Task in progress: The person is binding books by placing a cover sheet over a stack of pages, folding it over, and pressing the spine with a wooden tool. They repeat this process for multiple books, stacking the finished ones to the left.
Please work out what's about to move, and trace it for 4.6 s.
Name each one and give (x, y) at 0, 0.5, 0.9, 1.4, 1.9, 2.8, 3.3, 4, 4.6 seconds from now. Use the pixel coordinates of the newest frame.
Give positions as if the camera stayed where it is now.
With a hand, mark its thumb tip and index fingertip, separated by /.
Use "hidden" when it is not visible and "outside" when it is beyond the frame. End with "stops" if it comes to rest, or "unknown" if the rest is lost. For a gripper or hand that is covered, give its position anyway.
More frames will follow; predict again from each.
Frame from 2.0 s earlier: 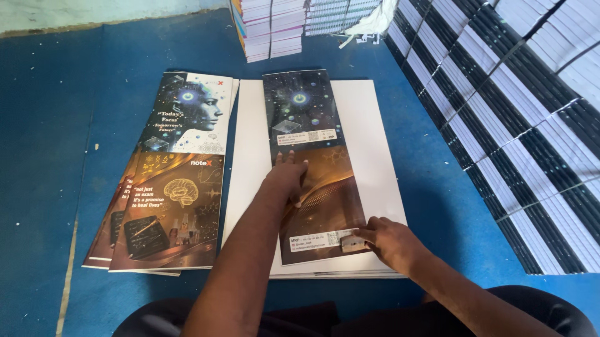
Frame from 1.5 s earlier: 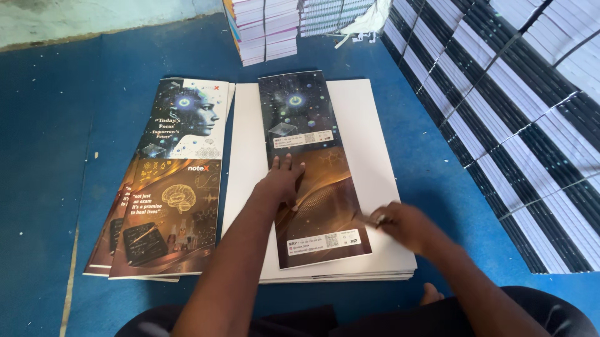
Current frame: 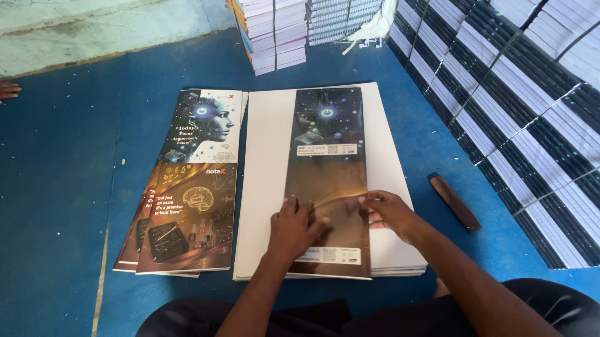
folded book with printed cover: (329, 173) (310, 169) (298, 163) (251, 150) (187, 158) (190, 172) stops
white pages with printed cover sheet: (267, 176) (267, 176) (267, 176) (267, 176) (267, 176) (267, 176) (267, 176) (326, 169) (339, 170)
left hand: (323, 223)/(308, 203) (349, 234)/(328, 192) (306, 209)/(308, 179) (228, 191)/(221, 145) (159, 191)/(141, 159) (217, 206)/(218, 193) (243, 207)/(233, 200) (234, 197)/(233, 198) (260, 191)/(257, 186)
right hand: (360, 198)/(360, 200) (359, 188)/(345, 191) (354, 194)/(349, 199) (352, 202)/(355, 217) (351, 202)/(354, 216) (376, 205)/(385, 188) (380, 206)/(406, 198) (408, 177)/(411, 171) (420, 169)/(419, 167)

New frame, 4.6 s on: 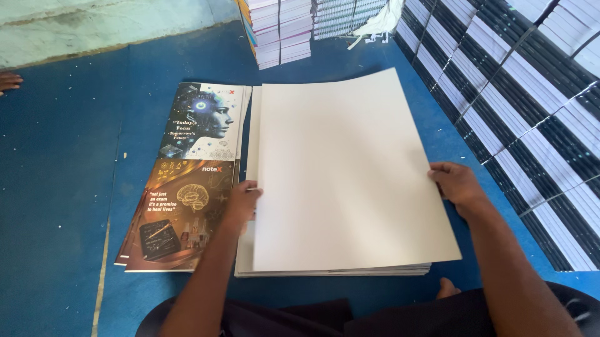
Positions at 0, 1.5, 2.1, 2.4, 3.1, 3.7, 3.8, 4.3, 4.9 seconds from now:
white pages with printed cover sheet: (343, 170) (334, 170) (287, 176) (257, 179) (241, 174) (261, 166) (264, 168) stops
left hand: (262, 191)/(259, 185) (298, 204)/(286, 183) (295, 198)/(291, 190) (291, 179)/(299, 189) (301, 188)/(301, 197) (298, 189)/(298, 196) (300, 191)/(298, 195) (297, 197)/(284, 202) (295, 198)/(284, 191)
right hand: (427, 171)/(427, 169) (379, 161)/(375, 144) (325, 180)/(329, 156) (309, 187)/(310, 165) (319, 177)/(321, 160) (341, 154)/(354, 127) (341, 156)/(353, 129) (335, 162)/(351, 136) (329, 168)/(344, 140)

